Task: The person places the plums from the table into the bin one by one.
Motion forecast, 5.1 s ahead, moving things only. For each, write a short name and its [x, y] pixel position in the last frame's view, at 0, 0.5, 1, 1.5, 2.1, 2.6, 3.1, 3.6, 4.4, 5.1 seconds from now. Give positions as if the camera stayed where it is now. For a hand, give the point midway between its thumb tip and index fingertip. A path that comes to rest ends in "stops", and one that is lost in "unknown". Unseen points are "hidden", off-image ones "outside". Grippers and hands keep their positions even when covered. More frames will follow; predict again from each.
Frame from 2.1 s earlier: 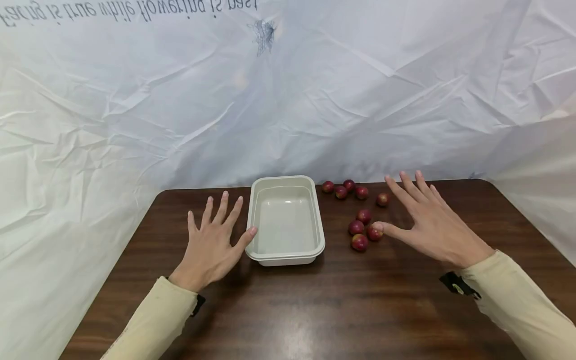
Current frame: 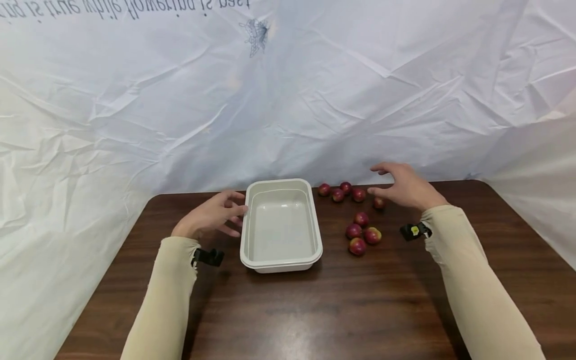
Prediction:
red and yellow plum: [379, 202] [379, 202] [379, 202] [379, 201] [377, 198] [373, 194] [364, 188] [353, 182] [342, 186] [331, 191]
right hand: [372, 180] [375, 183] [375, 194] [375, 204] [375, 202] [371, 198] [361, 192] [350, 185] [336, 190] [326, 194]

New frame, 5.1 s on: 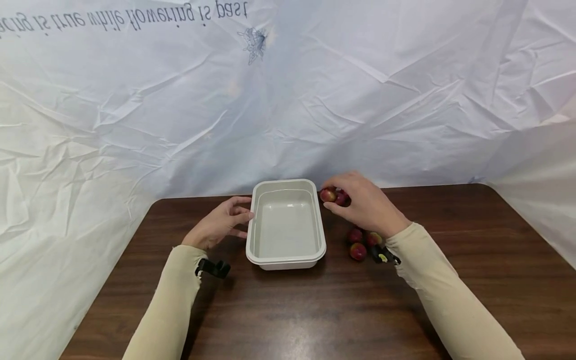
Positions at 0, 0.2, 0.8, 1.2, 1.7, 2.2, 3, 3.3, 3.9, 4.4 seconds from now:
red and yellow plum: [328, 196] [325, 199] [315, 208] [313, 215] [297, 238] stops
right hand: [326, 199] [321, 202] [312, 213] [310, 220] [310, 221] [328, 200] [355, 188] [358, 194] [359, 201] [362, 204]

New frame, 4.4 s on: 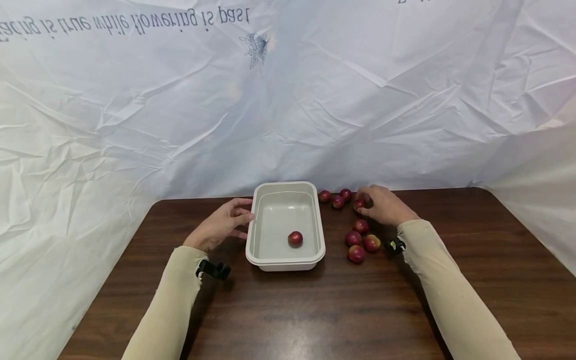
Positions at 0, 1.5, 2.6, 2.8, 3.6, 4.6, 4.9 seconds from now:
red plum: [359, 204] [357, 196] [339, 198] [335, 199] [320, 210] [308, 253] [308, 253]
right hand: [360, 206] [352, 199] [334, 201] [329, 203] [316, 217] [307, 231] [311, 225]

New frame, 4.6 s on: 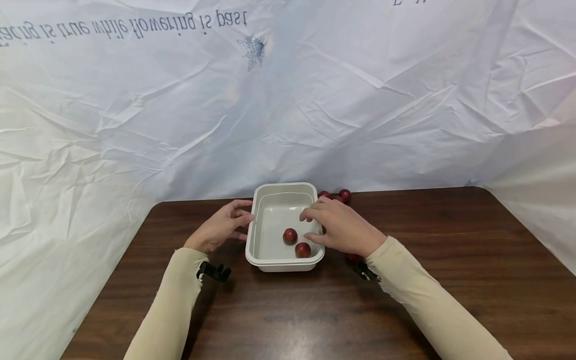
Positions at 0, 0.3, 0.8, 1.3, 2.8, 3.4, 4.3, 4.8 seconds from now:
red plum: [360, 227] [360, 227] [360, 227] [360, 227] [359, 225] [359, 222] [356, 215] [348, 207]
right hand: [306, 231] [310, 226] [323, 213] [340, 208] [360, 227] [361, 231] [356, 222] [348, 211]

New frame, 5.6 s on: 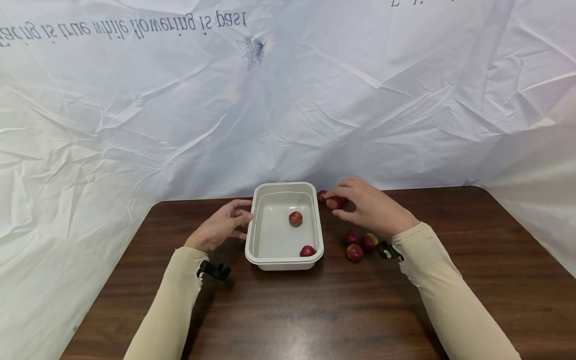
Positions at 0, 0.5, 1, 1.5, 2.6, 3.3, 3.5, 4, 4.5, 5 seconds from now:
red plum: [333, 203] [323, 209] [313, 221] [309, 230] [272, 233] stops
right hand: [331, 208] [321, 213] [313, 228] [308, 236] [328, 211] [347, 214] [350, 215] [363, 226] [364, 232] [367, 243]

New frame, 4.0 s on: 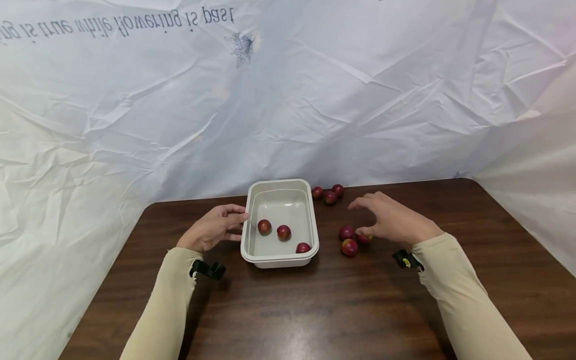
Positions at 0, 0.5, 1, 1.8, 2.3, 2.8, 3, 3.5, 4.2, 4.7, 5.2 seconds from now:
red and yellow plum: [364, 237] [364, 237] [363, 235] [361, 229] [359, 224] [355, 215] [353, 210] [344, 204] [332, 203] [323, 207] [313, 215]
right hand: [356, 222] [358, 227] [361, 238] [360, 236] [359, 230] [355, 217] [353, 212] [344, 206] [331, 204] [320, 209] [312, 216]

